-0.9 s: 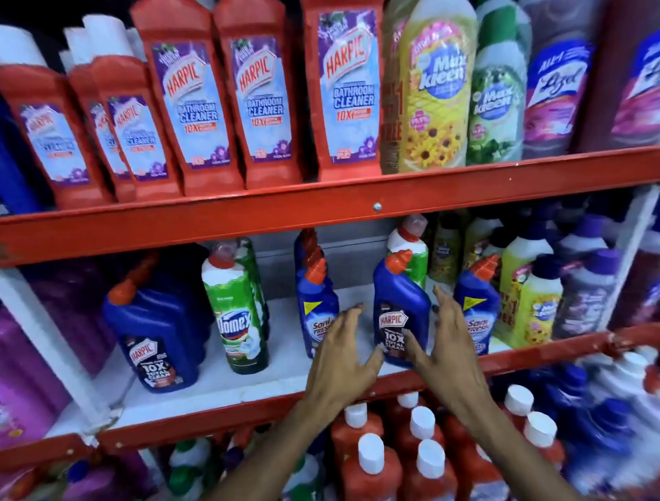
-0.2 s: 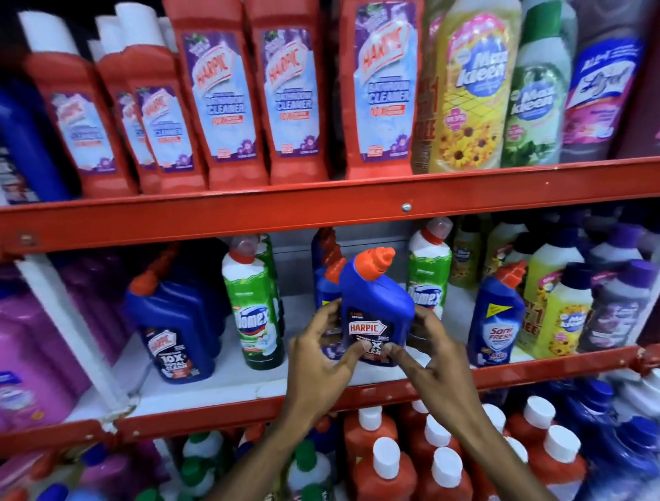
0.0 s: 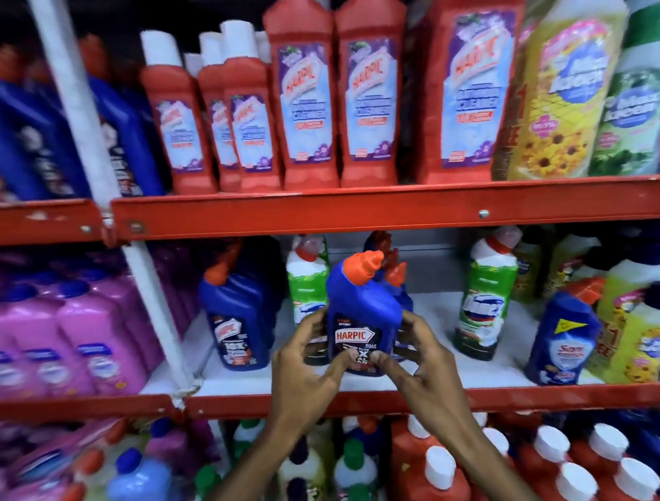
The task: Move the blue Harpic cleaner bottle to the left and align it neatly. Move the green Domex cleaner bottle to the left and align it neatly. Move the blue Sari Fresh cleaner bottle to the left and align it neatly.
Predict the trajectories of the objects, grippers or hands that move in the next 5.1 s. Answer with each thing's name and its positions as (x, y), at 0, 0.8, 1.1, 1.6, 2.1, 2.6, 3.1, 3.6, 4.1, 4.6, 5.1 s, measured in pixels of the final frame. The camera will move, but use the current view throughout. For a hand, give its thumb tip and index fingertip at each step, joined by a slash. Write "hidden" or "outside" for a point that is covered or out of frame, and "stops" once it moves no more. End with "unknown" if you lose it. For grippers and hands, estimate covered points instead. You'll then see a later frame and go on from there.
blue Harpic cleaner bottle: (362, 316) (225, 338) stops
green Domex cleaner bottle: (486, 296) (486, 296) (486, 296) (486, 296) (484, 294) (480, 320) (318, 320) (306, 319) stops
blue Sani Fresh cleaner bottle: (564, 337) (564, 337) (564, 337) (564, 337) (564, 337) (564, 337) (564, 337) (564, 337) (564, 337) (553, 333) (468, 330)
left hand: (353, 353)/(335, 306) (222, 369)/(205, 333) (254, 368)/(234, 325) (407, 381)/(412, 334) (477, 331)/(464, 292) (463, 352)/(453, 313) (321, 359)/(305, 324) (306, 357)/(278, 320) (446, 388)/(449, 333) (556, 367)/(537, 325) (465, 354)/(457, 324)
right hand: (375, 356)/(385, 314) (243, 361)/(253, 324) (305, 360)/(314, 314) (446, 363)/(466, 317) (495, 340)/(497, 315) (481, 359)/(487, 333) (339, 359)/(340, 329) (333, 361)/(338, 326) (495, 382)/(508, 325) (583, 369)/(583, 336) (493, 364)/(490, 334)

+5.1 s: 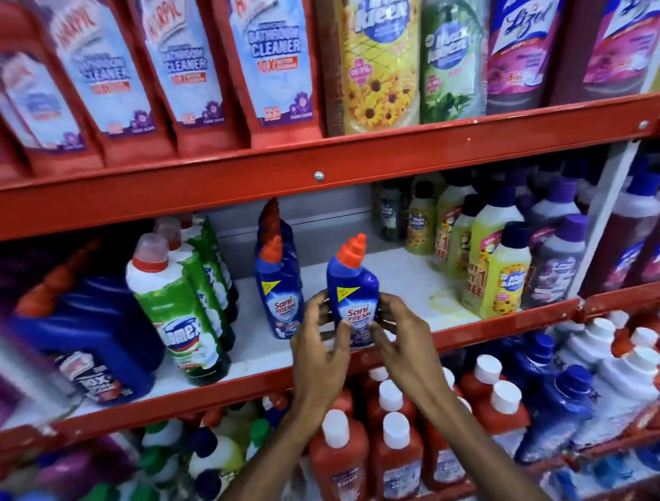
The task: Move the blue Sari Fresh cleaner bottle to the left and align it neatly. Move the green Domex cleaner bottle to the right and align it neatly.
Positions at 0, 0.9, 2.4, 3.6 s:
green Domex cleaner bottle: (176, 315) (176, 315) (197, 311) (194, 314)
blue Sani Fresh cleaner bottle: (353, 294) (279, 312) stops
left hand: (344, 320)/(333, 292) (274, 337)/(259, 303) (180, 345)/(191, 321) (87, 377)/(64, 353)
right hand: (372, 325)/(368, 296) (298, 334)/(312, 289) (228, 343)/(216, 331) (119, 366)/(122, 336)

